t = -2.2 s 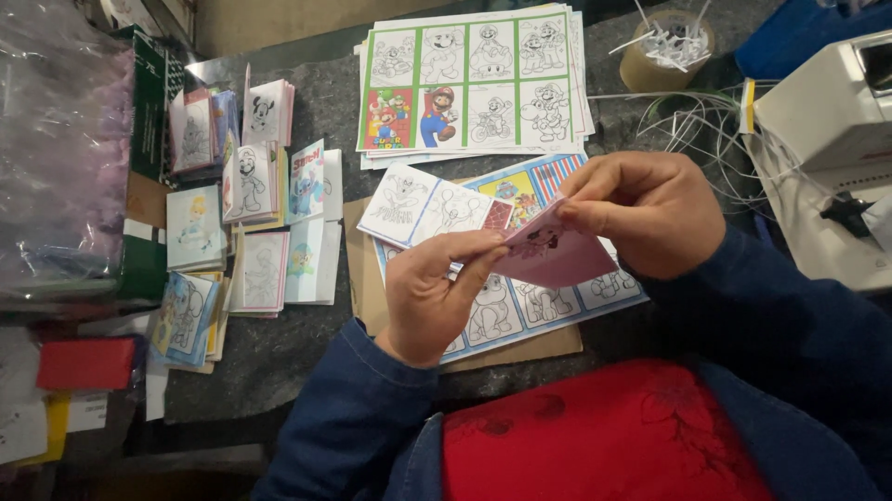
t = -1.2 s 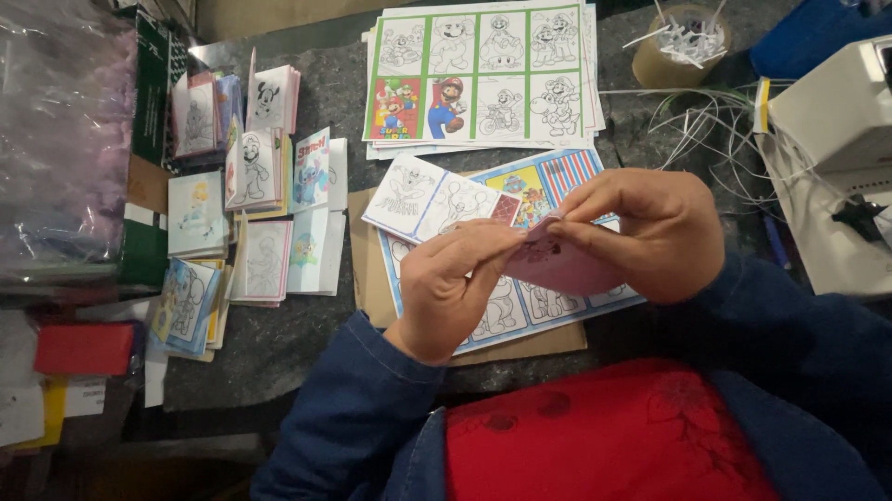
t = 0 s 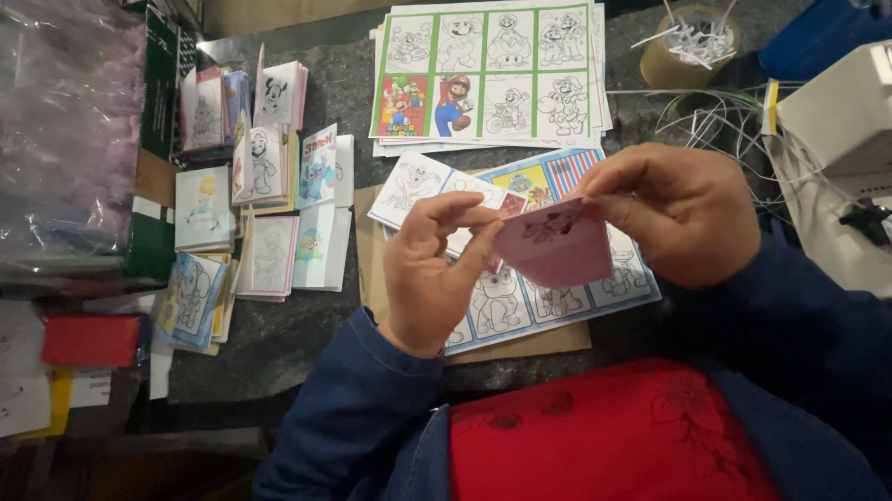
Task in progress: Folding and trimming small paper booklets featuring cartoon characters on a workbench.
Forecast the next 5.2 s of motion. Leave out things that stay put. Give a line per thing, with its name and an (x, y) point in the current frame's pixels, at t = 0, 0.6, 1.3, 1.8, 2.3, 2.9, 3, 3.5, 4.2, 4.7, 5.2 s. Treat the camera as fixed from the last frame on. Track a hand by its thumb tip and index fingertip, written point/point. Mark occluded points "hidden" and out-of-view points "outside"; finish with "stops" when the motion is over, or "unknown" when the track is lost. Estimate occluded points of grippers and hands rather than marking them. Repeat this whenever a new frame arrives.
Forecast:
pink Minnie Mouse folded sheet: (555, 242) (550, 234) (550, 224) (539, 192) (547, 179) (526, 145) (526, 148) (538, 196) (554, 186) (491, 180) (475, 152)
left hand: (498, 233)/(478, 200) (484, 220)/(462, 191) (517, 229)/(514, 244) (485, 202)/(492, 202) (498, 207)/(485, 221) (467, 203)/(471, 195) (472, 204)/(485, 195) (502, 227)/(508, 202) (487, 220)/(493, 197) (494, 208)/(508, 207) (453, 173)/(472, 151)
right hand: (596, 205)/(591, 196) (603, 189)/(598, 184) (607, 151)/(605, 149) (615, 131)/(613, 128) (627, 117)/(625, 117) (621, 118)/(619, 121) (619, 120)/(616, 122) (556, 203)/(557, 181) (628, 156)/(628, 124) (590, 177)/(586, 164) (672, 238)/(680, 224)

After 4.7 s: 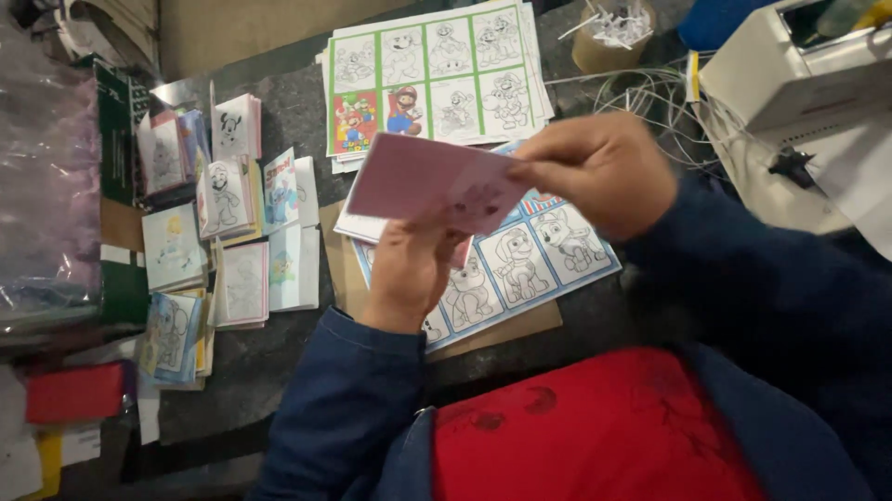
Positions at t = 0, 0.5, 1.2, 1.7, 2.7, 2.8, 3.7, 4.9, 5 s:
pink Minnie Mouse folded sheet: (435, 184) (418, 159) (422, 155) (425, 151) (467, 157) (468, 126) (459, 235) (438, 171) (438, 175)
pink-handled scissors: (606, 204) (609, 201) (631, 205) (546, 161) (563, 130) (581, 106) (593, 89) (521, 147) (533, 149)
long thin white paper strip: hidden (600, 152) (626, 185) (602, 113) (644, 193) (666, 169) (658, 113) (633, 155) (629, 140)
left hand: (444, 211)/(458, 209) (399, 182)/(416, 159) (409, 183)/(442, 164) (417, 183)/(444, 165) (457, 203)/(463, 178) (447, 200)/(453, 175) (437, 222)/(425, 227) (418, 200)/(436, 200) (405, 197)/(421, 194)
right hand: (524, 169)/(520, 157) (619, 218)/(625, 203) (640, 219)/(630, 195) (544, 183)/(539, 137) (537, 159)/(555, 112) (556, 134)/(571, 95) (580, 113)/(571, 85) (531, 178)/(527, 131) (537, 177)/(530, 131)

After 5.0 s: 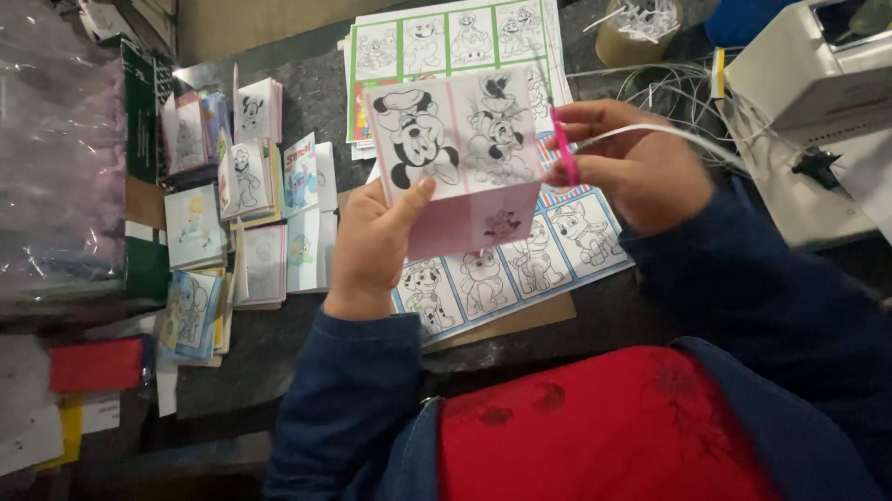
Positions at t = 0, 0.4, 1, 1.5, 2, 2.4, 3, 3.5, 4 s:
pink Minnie Mouse folded sheet: (460, 160) (441, 195) (460, 214) (461, 219) (458, 220) (458, 209) stops
pink-handled scissors: (560, 136) (608, 215) (588, 237) (589, 241) (583, 242) (589, 239) (587, 236) stops
long thin white paper strip: (662, 129) (692, 120) (618, 165) (609, 169) (603, 175) (609, 176) (602, 189) (579, 213) (590, 220)
left hand: (425, 182)/(441, 179) (383, 174)/(401, 180) (409, 192)/(430, 195) stops
right hand: (563, 166)/(557, 117) (622, 225)/(581, 195) (618, 257)/(570, 230) (619, 262)/(566, 231) (613, 263)/(560, 229) (615, 257)/(571, 227) (615, 250)/(574, 228) (609, 249)/(572, 231) (602, 251)/(575, 235)

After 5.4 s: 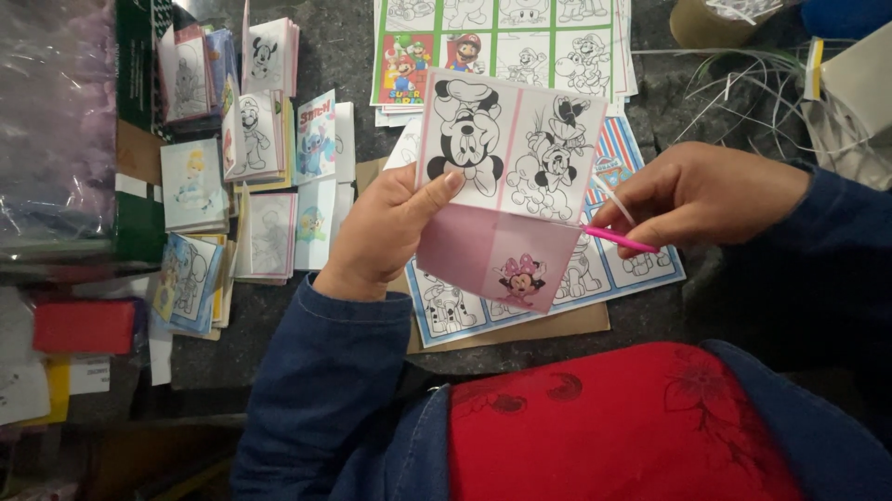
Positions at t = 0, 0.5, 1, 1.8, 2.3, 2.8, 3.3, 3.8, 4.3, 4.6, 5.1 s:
pink Minnie Mouse folded sheet: (503, 195) (506, 198) (508, 199) (496, 172) (468, 153) (356, 118) (341, 215) (324, 218) (398, 225) stops
pink-handled scissors: (599, 234) (592, 234) (592, 234) (723, 169) (744, 181) stops
Spider-Man folded coloring sheet: (404, 146) (404, 146) (404, 146) (404, 146) (404, 146) (404, 146) (458, 194) (470, 138) (573, 113) (548, 175) (567, 211)
long thin white paper strip: (613, 199) (612, 200) (612, 201) (678, 98) (686, 168) (670, 170) (785, 156) stops
left hand: (455, 176)/(477, 183) (459, 180)/(480, 186) (462, 181)/(482, 192) (448, 173)/(462, 169) (420, 154)/(437, 146) (305, 123)/(315, 116) (295, 185)/(302, 159) (288, 198)/(291, 179) (337, 173)/(317, 136) (424, 205)/(434, 164) (451, 233)/(465, 164)
right hand: (626, 249)/(608, 235) (614, 251)/(581, 229) (608, 251)/(581, 230) (734, 196)/(727, 167) (773, 145)/(779, 136) (715, 195)/(726, 173) (469, 242)/(479, 168) (539, 139)/(524, 129) (638, 91)/(618, 89) (618, 124)/(595, 134) (633, 130)/(613, 131)

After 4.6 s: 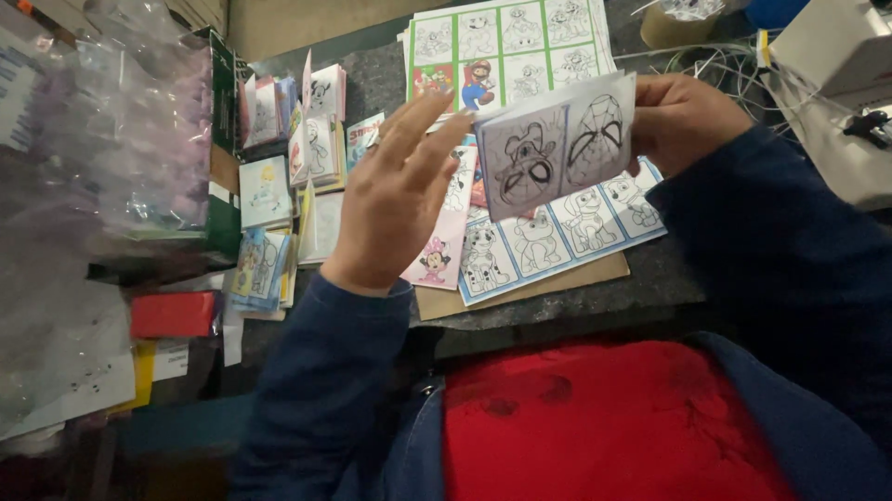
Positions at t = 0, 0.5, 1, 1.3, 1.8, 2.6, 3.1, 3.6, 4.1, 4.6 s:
pink-handled scissors: (712, 129) (712, 129) (712, 129) (712, 129) (712, 129) (723, 135) (757, 46) (608, 214) (593, 191) (590, 188)
Spider-Man folded coloring sheet: (555, 146) (571, 162) (583, 156) (546, 123) (548, 127) (513, 132) (493, 123) (494, 123) (495, 112) (494, 111)
left hand: (456, 165)/(466, 121) (478, 195)/(488, 134) (516, 199)/(524, 185) (514, 185)/(535, 153) (507, 182)/(511, 163) (489, 172)/(493, 151) (484, 169)/(486, 142) (480, 157)/(485, 128) (484, 158)/(486, 131) (487, 160)/(484, 128)
right hand: (611, 111)/(594, 123) (624, 115)/(609, 121) (644, 51)/(610, 76) (607, 143)/(550, 148) (616, 143)/(609, 117) (737, 152)/(738, 126) (755, 82)/(771, 42) (625, 249)/(589, 229) (604, 240)/(570, 206) (598, 235)/(569, 196)

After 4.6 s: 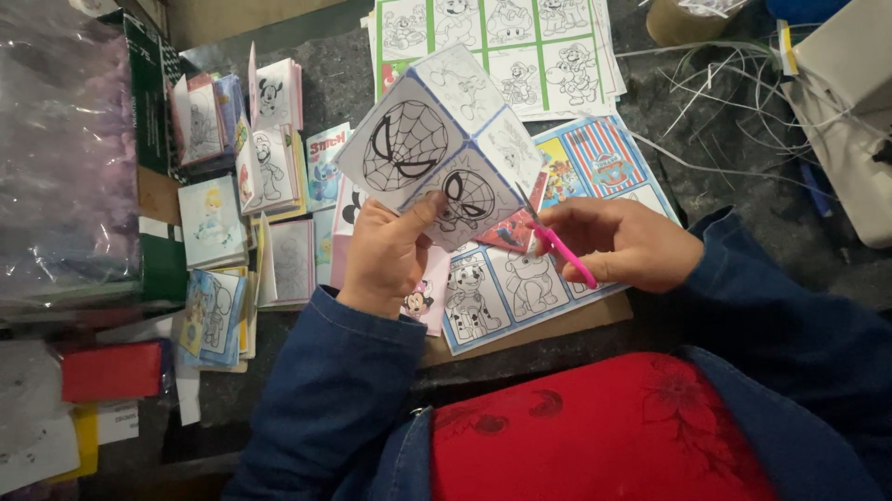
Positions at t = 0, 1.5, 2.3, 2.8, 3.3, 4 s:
pink-handled scissors: (552, 241) (583, 263) (574, 270) stops
Spider-Man folded coloring sheet: (440, 147) (453, 214) (459, 224) (461, 223) stops
left hand: (439, 199)/(435, 160) (397, 187)/(411, 192) (408, 190)/(421, 197) stops
right hand: (567, 278)/(535, 230) (606, 291)/(564, 259) (593, 294)/(554, 265) (593, 296)/(550, 261) (597, 293)/(555, 262) (596, 284)/(560, 255)

